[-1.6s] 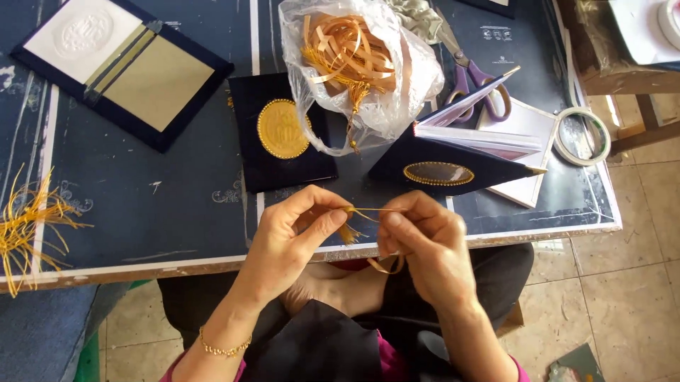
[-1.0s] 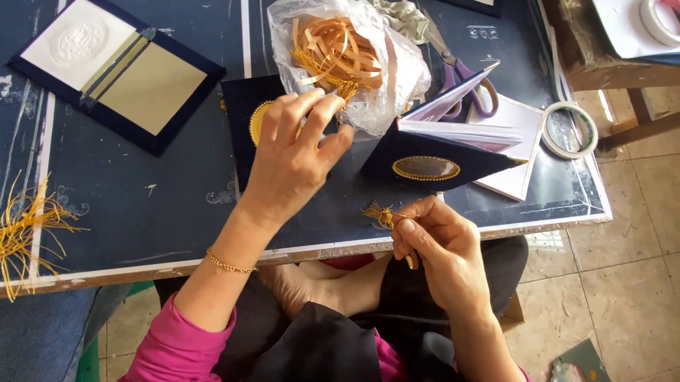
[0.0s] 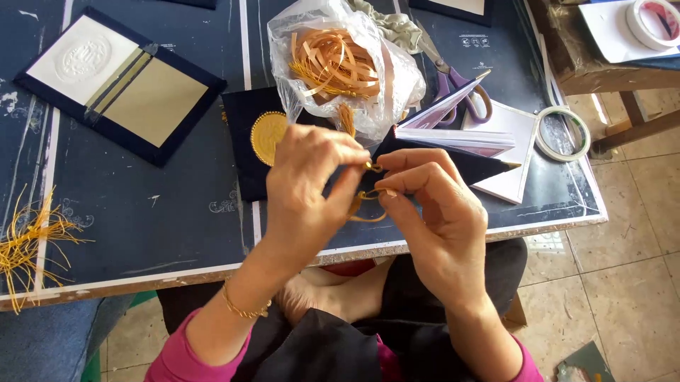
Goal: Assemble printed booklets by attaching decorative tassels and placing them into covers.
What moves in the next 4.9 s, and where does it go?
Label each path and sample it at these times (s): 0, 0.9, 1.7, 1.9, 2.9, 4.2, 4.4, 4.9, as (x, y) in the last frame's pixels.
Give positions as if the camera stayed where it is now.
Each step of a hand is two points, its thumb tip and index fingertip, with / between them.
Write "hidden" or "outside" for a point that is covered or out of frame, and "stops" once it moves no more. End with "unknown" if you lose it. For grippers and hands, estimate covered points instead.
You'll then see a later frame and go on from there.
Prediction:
gold tassel: (358, 202) (367, 240) (336, 277) (318, 264) (306, 191) (273, 193) (260, 181) (358, 232)
peach ribbon strip: (369, 218) (427, 259) (423, 277) (403, 243) outside (480, 257) (463, 249) (462, 248)
left hand: (361, 156)/(363, 160) (389, 206)/(385, 210) (364, 216)/(369, 230) (338, 202)/(347, 214) (305, 199)/(294, 200) (268, 202)/(275, 204) (256, 187)/(267, 186) (343, 236)/(344, 230)
right hand: (386, 192)/(379, 193) (416, 189)/(420, 201) (387, 203)/(391, 213) (400, 176)/(398, 180) outside (418, 207)/(412, 200) (393, 203)/(386, 201) (396, 209)/(391, 208)

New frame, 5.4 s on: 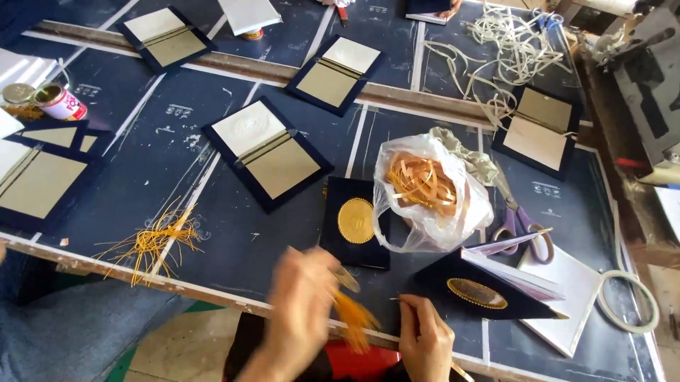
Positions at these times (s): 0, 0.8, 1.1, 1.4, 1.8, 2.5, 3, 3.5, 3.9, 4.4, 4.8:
gold tassel: (351, 313) (271, 229) (278, 257) (262, 215) (97, 281) (279, 259) (281, 263) (340, 277) (402, 292) (370, 309) (353, 258)
peach ribbon strip: (461, 372) (466, 364) (470, 368) hidden hidden hidden (493, 374) hidden hidden hidden hidden
left hand: (321, 286)/(333, 282) (265, 235)/(268, 232) (261, 233)/(264, 228) (241, 216)/(245, 212) outside/(25, 237) (267, 221)/(273, 223) (264, 218)/(263, 215) (302, 238)/(288, 240) (380, 265)/(384, 273) (370, 262)/(372, 267) (357, 207)/(362, 226)
right hand: (406, 304)/(402, 301) (409, 301)/(404, 300) (413, 306)/(405, 305) (411, 308)/(404, 308) (409, 305)/(402, 306) (414, 306)/(408, 304) outside outside (437, 308)/(429, 314) (445, 320)/(438, 327) (447, 315)/(443, 322)

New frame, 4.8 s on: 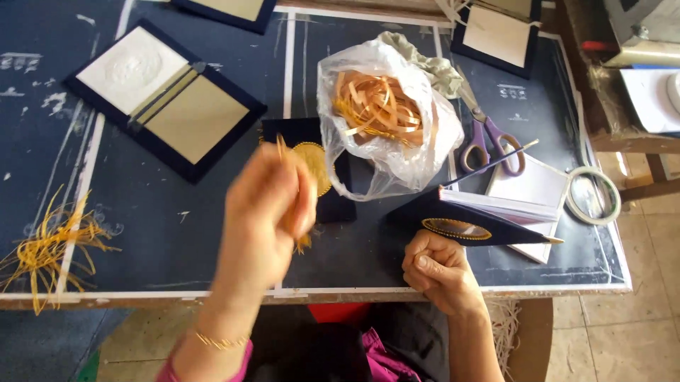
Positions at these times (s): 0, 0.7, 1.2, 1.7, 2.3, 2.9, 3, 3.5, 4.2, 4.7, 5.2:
gold tassel: (302, 236) (331, 209) (333, 207) (365, 178) (283, 271) (356, 252) (356, 258) (282, 276) (234, 245) (236, 247) (239, 252)
peach ribbon strip: hidden hidden hidden hidden hidden (362, 255) (359, 259) (326, 241) (269, 238) (266, 241) (267, 246)
left hand: (294, 172)/(305, 193) (303, 133)/(348, 131) (337, 147)/(362, 143) (357, 167)/(381, 148) (288, 209)/(297, 216) (349, 251)/(358, 246) (352, 255)/(358, 241) (275, 229)/(285, 228) (210, 194)/(213, 196) (215, 199)/(216, 199) (216, 199)/(218, 199)
right hand: (418, 261)/(414, 267) (414, 253)/(410, 261) (414, 252)/(408, 259) (405, 232)/(397, 240) (375, 253)/(371, 260) (364, 256)/(364, 267) (359, 260)/(361, 271) (369, 240)/(364, 233) (417, 238)/(415, 234) (410, 240)/(409, 237) (515, 240)/(572, 200)

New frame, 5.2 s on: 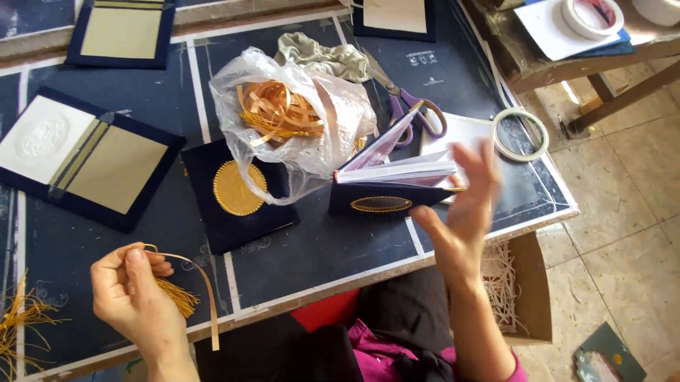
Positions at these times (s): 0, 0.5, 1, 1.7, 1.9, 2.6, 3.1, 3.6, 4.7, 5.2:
gold tassel: (175, 295) (184, 293) (189, 294) (196, 293) (262, 275) (290, 265) (299, 263) (296, 263) (300, 252) (300, 252)
peach ribbon strip: (205, 281) (209, 276) (211, 277) (215, 289) (270, 256) (321, 223) (329, 221) (345, 292) (345, 302) (339, 304)
blue velvet booklet with gold medallion: (388, 186) (456, 201) (441, 158) (421, 102) stops
left hand: (134, 250)/(137, 250) (140, 249)/(147, 244) (145, 247)/(151, 244) (171, 249)/(178, 248) (239, 234)/(246, 229) (282, 221)/(297, 214) (299, 221)/(304, 212) (301, 210)/(303, 210) (206, 245)/(205, 190) (213, 250)/(189, 213)
right hand: (416, 212)/(462, 157) (476, 218)/(484, 204) unknown

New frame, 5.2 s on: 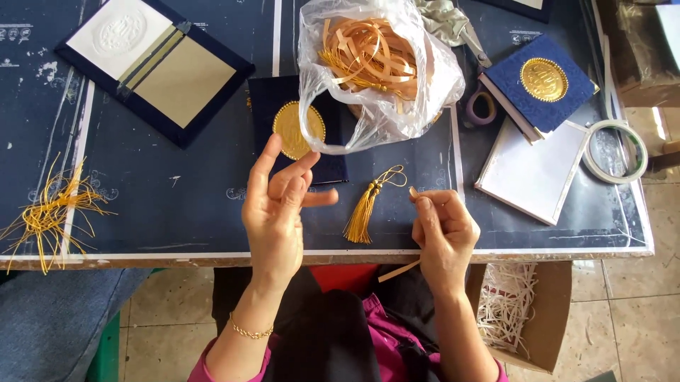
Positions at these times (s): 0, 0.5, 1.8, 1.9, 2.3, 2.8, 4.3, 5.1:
peach ribbon strip: (399, 271) (400, 275) (400, 272) (400, 272) (399, 270) (398, 272) (430, 187) (425, 200)
blue velvet booklet with gold medallion: (299, 131) (299, 131) (299, 131) (299, 131) (305, 132) (312, 131) (335, 176) (339, 193)
left hand: (297, 182)/(278, 139) (265, 193)/(221, 157) (295, 187)/(268, 145) (296, 186)/(268, 145) (282, 189)/(267, 149) (276, 191)/(267, 151) (307, 189)/(312, 165) (320, 200)/(285, 148)
right hand: (424, 198)/(413, 207) (422, 200)/(411, 207) (418, 201)/(408, 204) (418, 201)/(408, 204) (418, 199)/(408, 204) (416, 199)/(407, 204) (438, 196)/(431, 201) (443, 192)/(431, 199)

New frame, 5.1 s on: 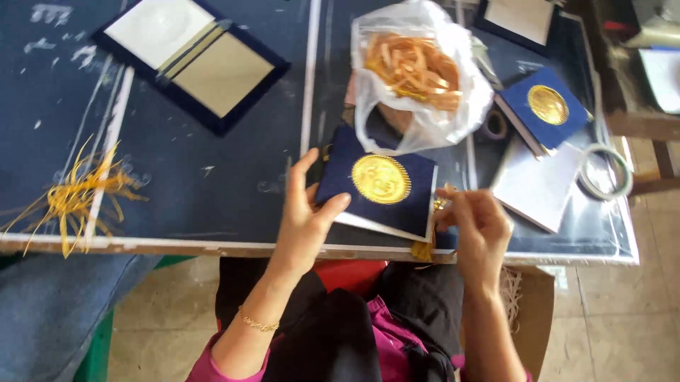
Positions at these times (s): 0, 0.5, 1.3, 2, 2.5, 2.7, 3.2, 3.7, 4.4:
peach ribbon strip: (443, 197) (492, 166) (531, 125) stops
blue velvet booklet with gold medallion: (379, 181) (367, 179) (436, 158) (428, 163) (433, 165) (440, 168) (471, 151) (523, 143) outside
left hand: (349, 192)/(313, 145) (318, 201)/(295, 151) (409, 186)/(353, 117) (408, 168)/(367, 100) (423, 154)/(371, 109) (367, 133)/(369, 123) (459, 198)/(455, 163) (495, 288)/(491, 271) (377, 257)/(376, 231)
right hand: (458, 191)/(447, 198) (529, 97)/(521, 101) (472, 198)/(462, 187) (467, 198)/(465, 172) (472, 204)/(469, 194) (480, 205)/(483, 192) (512, 197)/(505, 181) (560, 194)/(555, 193) outside

